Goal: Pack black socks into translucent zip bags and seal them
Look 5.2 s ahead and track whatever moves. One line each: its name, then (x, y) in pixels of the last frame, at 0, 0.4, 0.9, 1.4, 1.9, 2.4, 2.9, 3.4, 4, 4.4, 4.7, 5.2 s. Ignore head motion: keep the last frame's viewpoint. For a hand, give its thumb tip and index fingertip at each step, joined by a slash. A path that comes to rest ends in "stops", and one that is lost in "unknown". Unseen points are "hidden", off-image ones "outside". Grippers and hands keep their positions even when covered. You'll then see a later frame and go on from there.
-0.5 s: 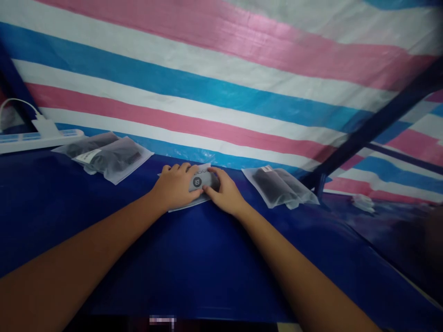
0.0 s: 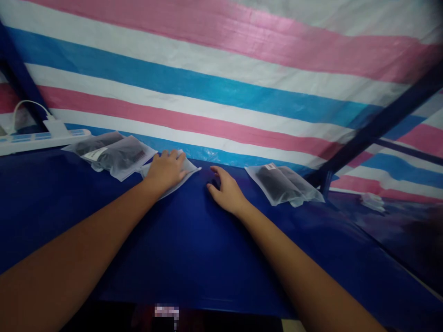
translucent zip bag of socks with round logo: (170, 173) (163, 174) (176, 184) (192, 187) (234, 181) (254, 183) (259, 181) (257, 183) stops
translucent zip bag with white label: (121, 157) (121, 157) (121, 157) (121, 157) (121, 157) (121, 157) (121, 157) (121, 157) (125, 159) (131, 158) (131, 158) (137, 160)
folded black socks: (123, 155) (123, 155) (123, 155) (123, 155) (123, 155) (123, 155) (123, 155) (123, 155) (129, 157) (135, 156) (136, 156) (142, 157)
left hand: (189, 171)/(185, 155) (181, 170)/(167, 153) (192, 171)/(180, 160) (197, 173)/(187, 163) (197, 171)/(192, 161) (202, 183)/(199, 174) (203, 186)/(202, 177) (203, 186)/(201, 178) (137, 149)/(121, 140) (146, 151)/(133, 145) (146, 152)/(133, 146) (156, 156)/(140, 147)
right hand: (209, 185)/(210, 167) (207, 186)/(206, 172) (206, 186)/(201, 175) (211, 175)/(213, 168) (240, 159)/(235, 159) (233, 177)/(235, 180) (241, 179)/(239, 179) (236, 180)/(242, 180) (230, 177)/(234, 177) (229, 180)/(234, 180) (228, 181)/(233, 183) (223, 179)/(224, 181)

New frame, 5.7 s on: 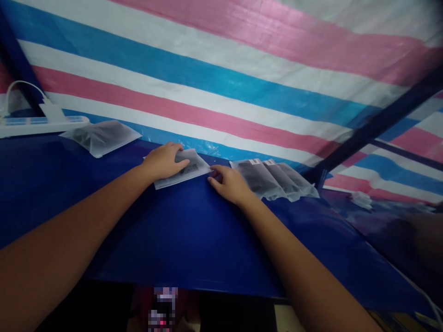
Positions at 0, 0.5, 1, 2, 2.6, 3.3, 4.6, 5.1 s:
translucent zip bag with white label: (179, 167) (182, 169) (182, 169) (171, 166) (173, 166) (192, 165) (202, 164) (210, 163)
folded black socks: (181, 165) (184, 167) (184, 167) (170, 164) (171, 164) (195, 164) hidden hidden
left hand: (190, 161)/(185, 152) (193, 164)/(189, 153) (193, 164)/(189, 153) (207, 174)/(207, 175) (203, 174)/(202, 174) (198, 175)/(196, 177) (200, 175)/(203, 173) (197, 170)/(199, 169)
right hand: (211, 180)/(209, 168) (216, 176)/(214, 175) (220, 178)/(215, 178) (211, 176)/(208, 178) (210, 175)/(210, 177) (226, 171)/(226, 172) (231, 169)/(230, 169) (241, 167)/(239, 165)

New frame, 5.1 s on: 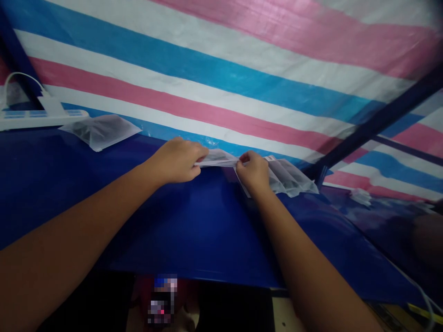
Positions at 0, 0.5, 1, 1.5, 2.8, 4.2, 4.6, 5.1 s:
left hand: (197, 165)/(199, 164) (190, 149)/(187, 149) (185, 147)/(185, 149) (186, 153)/(185, 156) (196, 161)/(198, 155) (192, 158)/(188, 158) (191, 156)/(184, 159) (196, 166)/(192, 169)
right hand: (242, 163)/(239, 161) (240, 160)/(240, 160) (240, 160)/(240, 161) (240, 160)/(240, 161) (238, 160)/(238, 161) (238, 157)/(241, 161) (223, 158)/(221, 157) (205, 173)/(197, 167)

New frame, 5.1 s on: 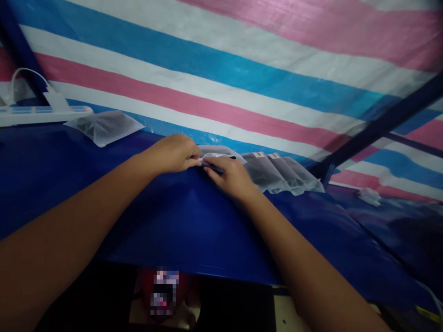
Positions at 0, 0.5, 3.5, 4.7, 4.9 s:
translucent zip bag with white label: (217, 155) (218, 155) (212, 158) (203, 164) (205, 160)
left hand: (199, 162)/(194, 165) (200, 166)/(196, 169) (192, 165)/(196, 176) (207, 165)/(197, 159) (206, 164)/(198, 159)
right hand: (208, 169)/(200, 163) (207, 168)/(199, 167) (209, 168)/(207, 162) (215, 169)/(212, 173) (218, 168)/(213, 170)

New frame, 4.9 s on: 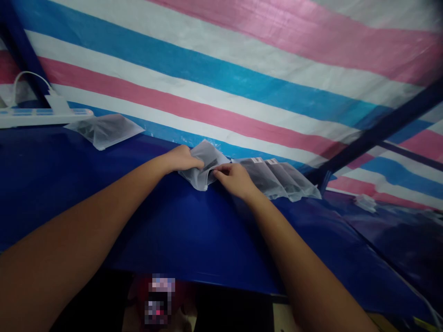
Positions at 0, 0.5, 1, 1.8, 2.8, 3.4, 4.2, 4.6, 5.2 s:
translucent zip bag with white label: (204, 165) (215, 152) (217, 157) (215, 169) (209, 176) (203, 164) (182, 166) (179, 170) (173, 169)
folded black socks: (204, 163) (214, 151) (216, 155) (214, 167) (209, 174) (225, 163) (240, 157) (222, 165) (221, 166)
left hand: (204, 168)/(197, 164) (210, 159)/(210, 147) (218, 160)/(218, 149) (220, 159)/(220, 155) (204, 143)/(202, 149) (185, 142)/(186, 143) (175, 140)/(170, 142) (199, 158)/(196, 148) (198, 163)/(191, 153)
right hand: (216, 173)/(211, 175) (229, 155)/(228, 156) (238, 154)/(230, 151) (228, 148)/(211, 155) (211, 162)/(209, 160) (222, 157)/(222, 153) (253, 150)/(249, 148) (235, 154)/(231, 153) (232, 155)/(228, 156)

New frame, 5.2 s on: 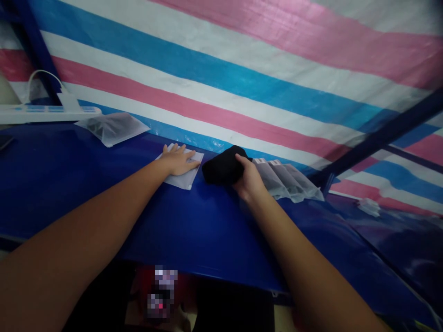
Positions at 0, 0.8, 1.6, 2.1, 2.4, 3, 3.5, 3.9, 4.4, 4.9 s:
translucent zip bag with white label: (177, 167) (177, 164) (173, 164) (170, 163) (170, 163) (170, 163) (172, 164) (192, 156) (196, 160) (196, 169)
folded black socks: (224, 166) (223, 168) (219, 172) (226, 163) (226, 160) (230, 163) (236, 159) (233, 161) (231, 160) (225, 165)
left hand: (202, 162)/(195, 152) (185, 152)/(186, 153) (202, 157)/(201, 151) (229, 168)/(224, 153) (229, 167)/(224, 149) (231, 159)/(223, 145) (198, 166)/(191, 163) (199, 160)/(203, 162) (207, 150)/(205, 151) (213, 164)/(208, 161)
right hand: (236, 155)/(232, 156) (233, 155)/(229, 157) (228, 156)/(222, 158) (231, 152)/(231, 151) (229, 150)/(230, 147) (234, 152)/(228, 154) (237, 151)/(238, 149) (233, 153)/(235, 151) (234, 151)/(232, 150) (233, 153)/(229, 155)

